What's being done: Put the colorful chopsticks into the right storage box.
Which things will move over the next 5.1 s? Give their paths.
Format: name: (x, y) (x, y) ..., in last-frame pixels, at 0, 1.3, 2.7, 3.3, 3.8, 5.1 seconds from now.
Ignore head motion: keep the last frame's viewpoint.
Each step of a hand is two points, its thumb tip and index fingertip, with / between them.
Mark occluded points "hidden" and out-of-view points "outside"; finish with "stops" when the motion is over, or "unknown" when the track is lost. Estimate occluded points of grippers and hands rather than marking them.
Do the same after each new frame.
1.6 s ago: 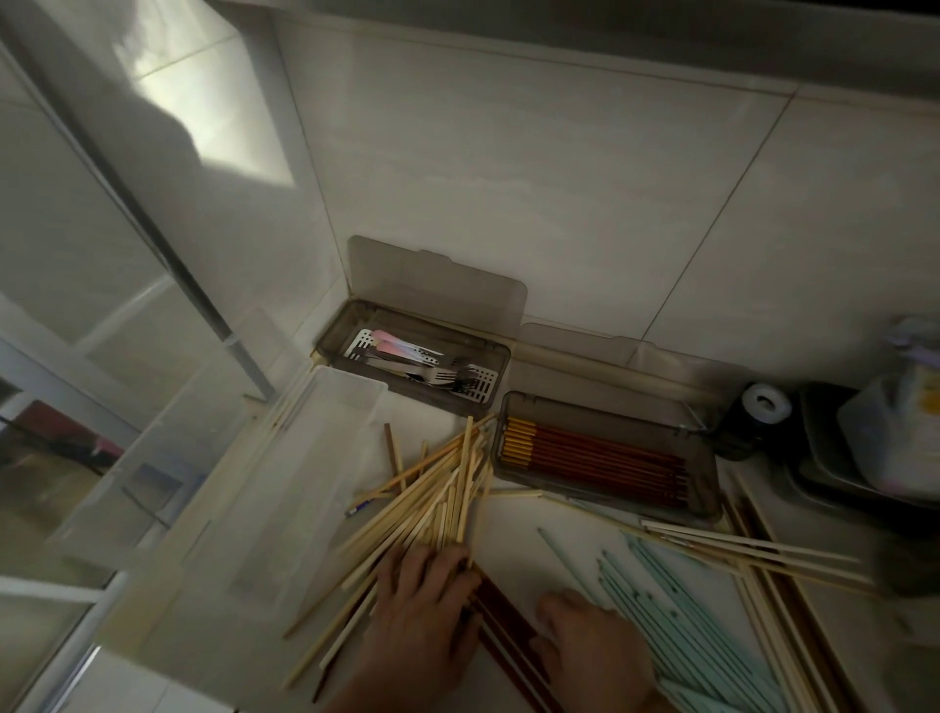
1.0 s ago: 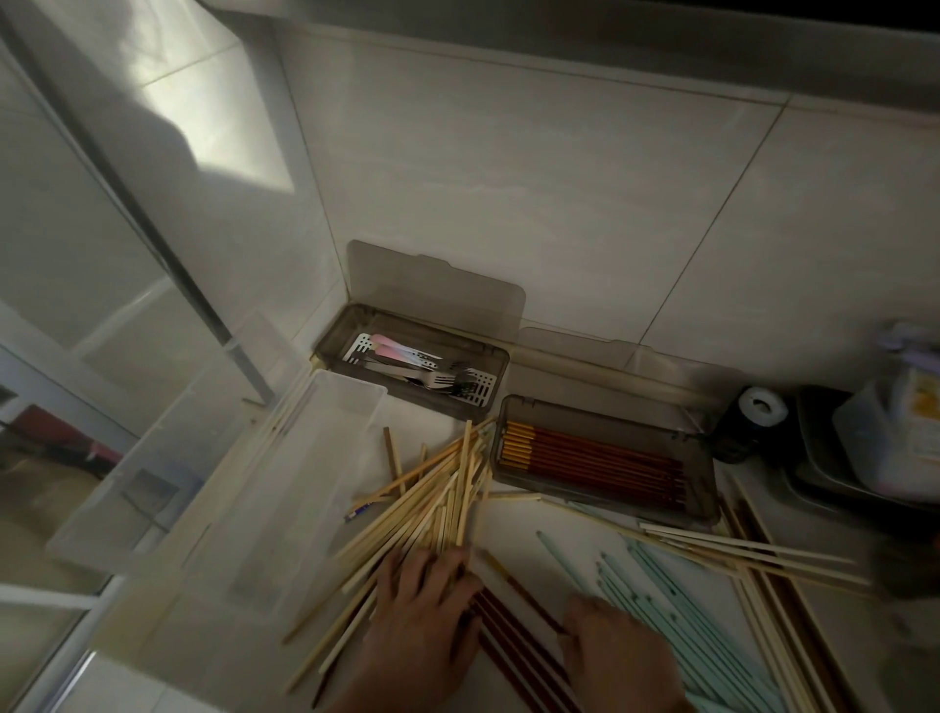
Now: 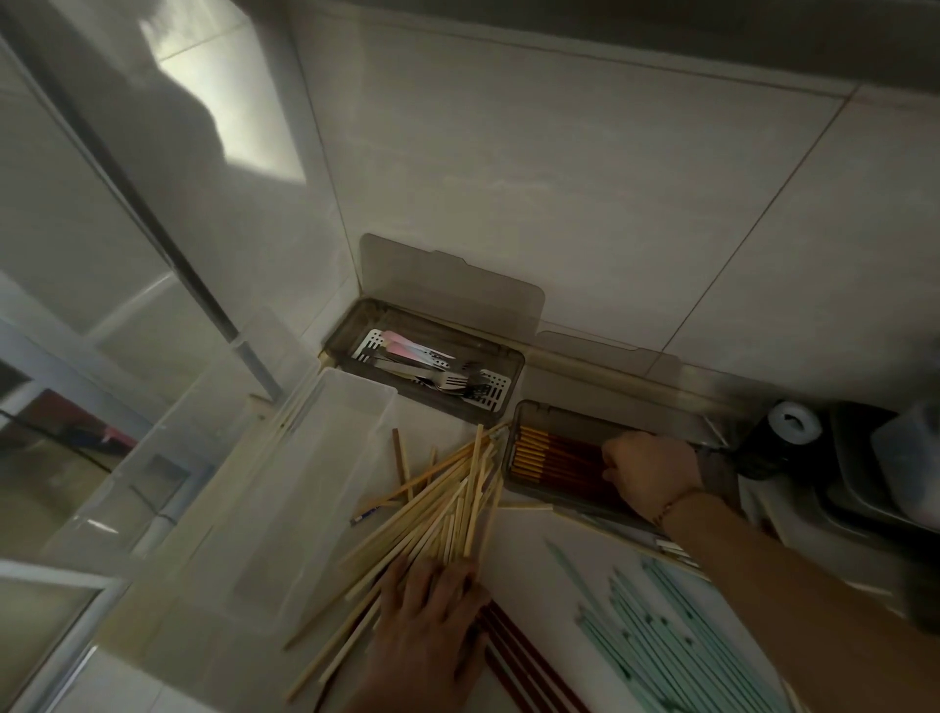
red chopstick with gold end: (535, 656) (555, 646) (592, 463) hidden hidden hidden
red chopstick with gold end: hidden (533, 669) (533, 669) (555, 645) (548, 655) (599, 462)
left hand: (484, 649)/(487, 600) (485, 652)/(484, 611) (486, 645)/(482, 606) (483, 648)/(477, 619) stops
right hand: (601, 462)/(615, 468) (553, 663)/(564, 636) (595, 489)/(611, 495) (559, 680)/(576, 666) (553, 675)/(578, 664) (611, 469)/(625, 473)

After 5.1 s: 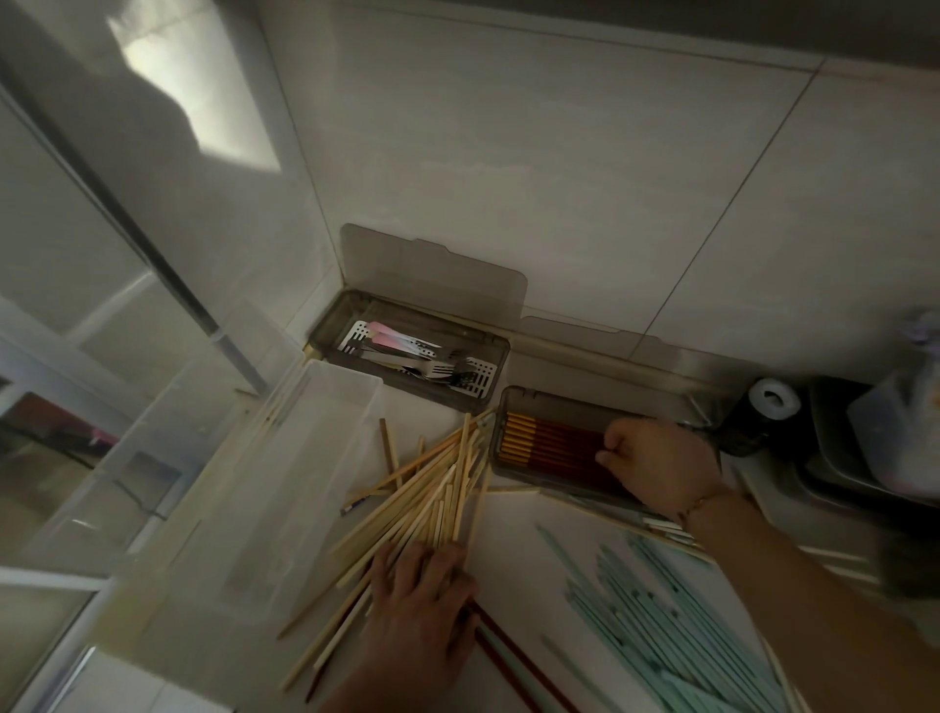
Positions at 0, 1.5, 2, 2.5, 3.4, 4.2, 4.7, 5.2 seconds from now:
red chopstick with gold end: (521, 654) (591, 438) (581, 437) hidden hidden hidden hidden hidden
red chopstick with gold end: (504, 669) (504, 669) (504, 669) (504, 669) (504, 669) (580, 648) (588, 455) hidden
bunch of bamboo chopsticks: (416, 517) (416, 517) (414, 519) (417, 522) (423, 519) (415, 554) (415, 550) (426, 543)
left hand: (475, 625)/(468, 596) (475, 623)/(472, 602) (472, 633)/(468, 617) (527, 599)/(522, 595) (470, 606)/(474, 581) (366, 647)/(367, 601) (370, 640)/(370, 609) (406, 660)/(403, 629)
right hand: (596, 450)/(609, 454) (612, 446)/(603, 439) (589, 468)/(614, 467) (532, 635)/(526, 582) (548, 706)/(544, 670) (612, 653)/(620, 652) (632, 464)/(621, 455) (578, 452)/(573, 448)

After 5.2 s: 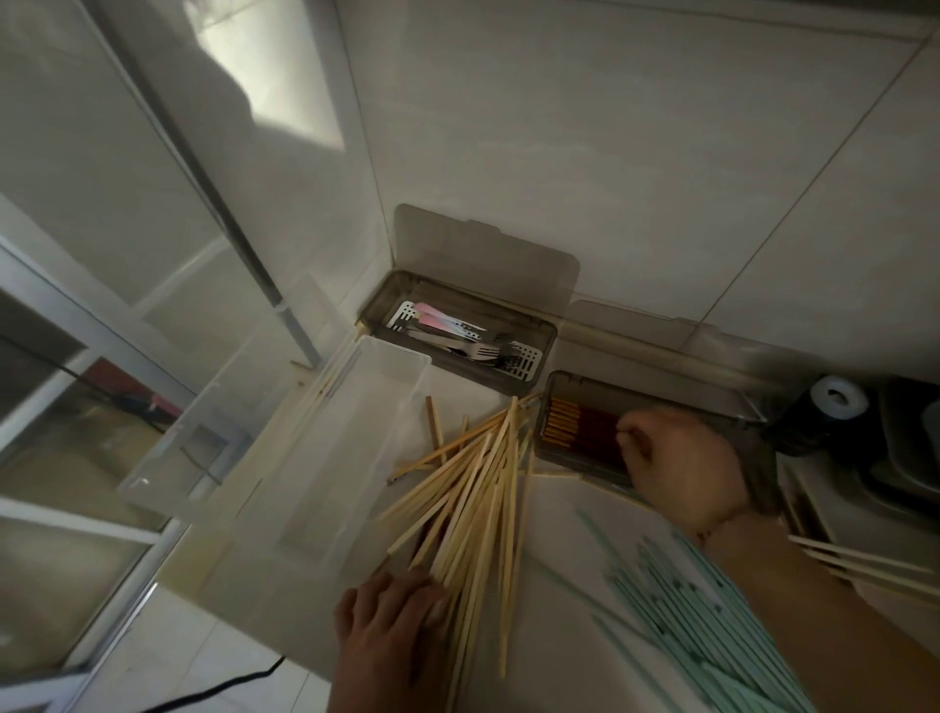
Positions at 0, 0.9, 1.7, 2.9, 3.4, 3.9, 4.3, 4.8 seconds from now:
red chopstick with gold end: hidden (428, 573) (428, 573) (424, 594) (424, 619) (583, 519) (646, 433) (623, 431)
bunch of bamboo chopsticks: (470, 517) (502, 520) (502, 507) (507, 508) (529, 526) stops
left hand: (449, 626)/(446, 597) (443, 615)/(444, 600) (417, 625)/(418, 601) (424, 621)/(406, 620) (431, 662)/(403, 653) (518, 578)/(507, 564) (565, 515)/(555, 456) (488, 596)/(484, 590)
right hand: (626, 439)/(621, 435) (483, 602)/(489, 561) (471, 583)/(485, 555) (475, 626)/(465, 593) (423, 604)/(467, 644) (576, 511)/(551, 532) (668, 445)/(659, 436) (637, 470)/(635, 465)

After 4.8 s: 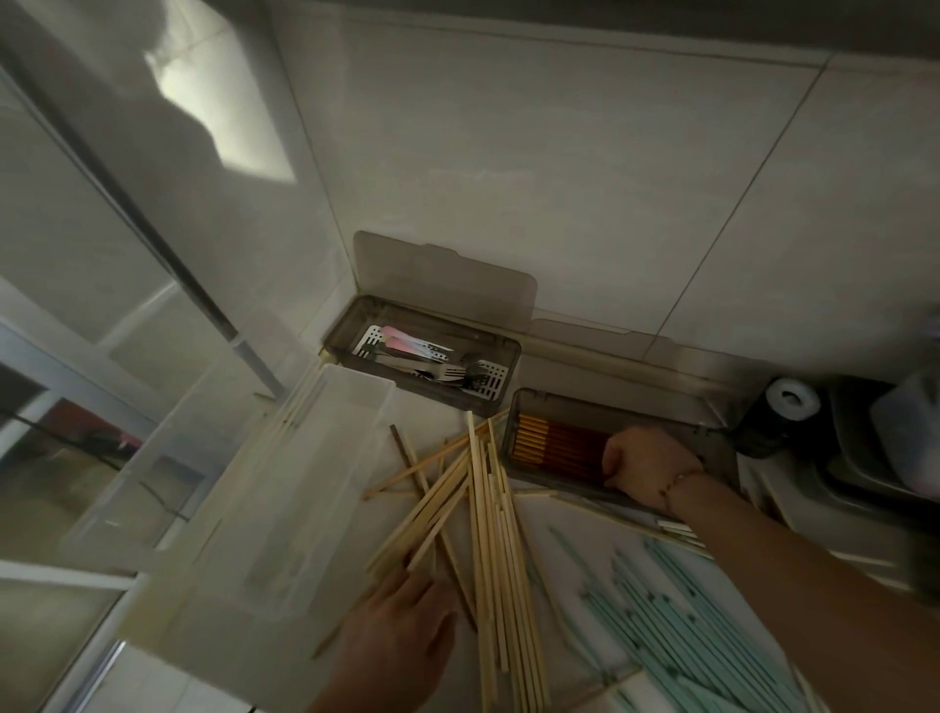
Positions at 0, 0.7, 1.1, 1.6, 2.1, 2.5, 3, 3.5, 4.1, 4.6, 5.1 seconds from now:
red chopstick with gold end: hidden (408, 666) (478, 652) (629, 470) (598, 449) hidden hidden hidden hidden hidden hidden
left hand: (457, 625)/(454, 619) (427, 686)/(399, 706) (466, 693)/(444, 703) (501, 509)/(502, 472) (509, 500)/(516, 465) (515, 529)/(523, 472) (528, 493)/(525, 440) (592, 664)/(592, 602) (642, 708)/(645, 613) (632, 709)/(634, 617) (572, 704)/(576, 606)
right hand: (605, 483)/(604, 478) (480, 592)/(490, 598) (460, 655)/(466, 700) (659, 485)/(654, 484) (620, 482)/(615, 485) (665, 498)/(677, 492) (723, 496)/(712, 474) (797, 676)/(808, 651) outside/(749, 688) outside/(776, 655) outside/(715, 696)

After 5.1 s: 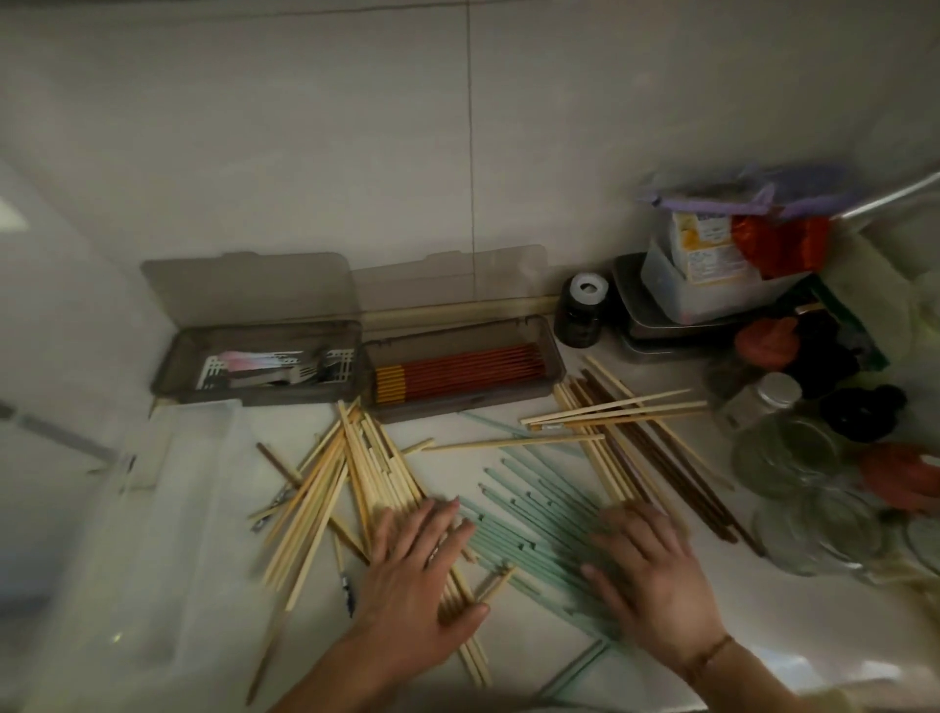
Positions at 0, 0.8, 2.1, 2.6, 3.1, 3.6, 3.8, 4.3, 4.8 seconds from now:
mint green chopstick: hidden hidden hidden hidden hidden (545, 543) (518, 528) (480, 385) (454, 394)
bamboo chopstick: hidden (320, 511) (317, 537) (332, 544) (345, 518) stops
tan wooden chopstick: (489, 591) (489, 591) hidden hidden (447, 664) (408, 605) (409, 617) hidden hidden
left hand: (486, 602)/(472, 524) (360, 594)/(357, 552) (319, 573)/(326, 566) (352, 595)/(362, 587) (417, 643)/(416, 660) (414, 617)/(407, 601) (439, 540)/(432, 502) (389, 419)/(380, 389) (393, 428)/(388, 398)
right hand: (589, 562)/(594, 538) (558, 508)/(557, 501) (412, 434)/(411, 442) (478, 614)/(478, 599) (523, 599)/(528, 613) (506, 520)/(513, 540) (480, 507)/(479, 525) (495, 392)/(482, 390) (465, 370)/(457, 367)

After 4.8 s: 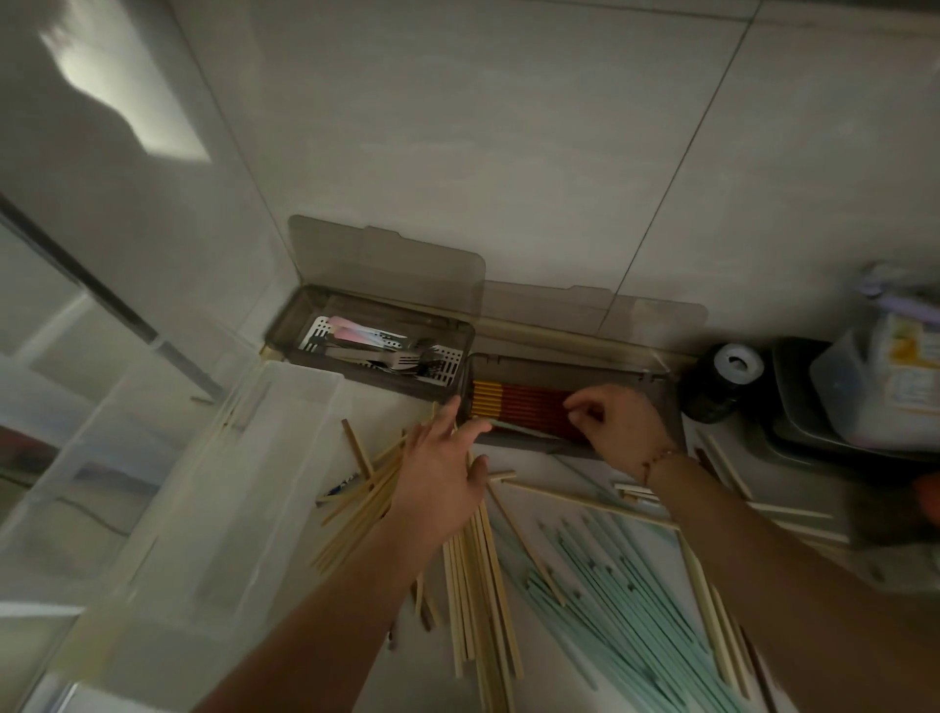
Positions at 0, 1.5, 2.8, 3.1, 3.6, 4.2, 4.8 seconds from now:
mint green chopstick: hidden hidden (638, 593) (622, 428) (551, 424) stops
mint green chopstick: hidden hidden hidden hidden hidden (628, 611) (650, 609)
left hand: (485, 454)/(487, 419) (469, 427)/(463, 402) stops
right hand: (574, 414)/(565, 407) (562, 435)/(550, 424) (628, 573)/(626, 567) (624, 417)/(591, 412) (571, 426)/(539, 415) (594, 662)/(589, 616) (646, 640)/(642, 633)

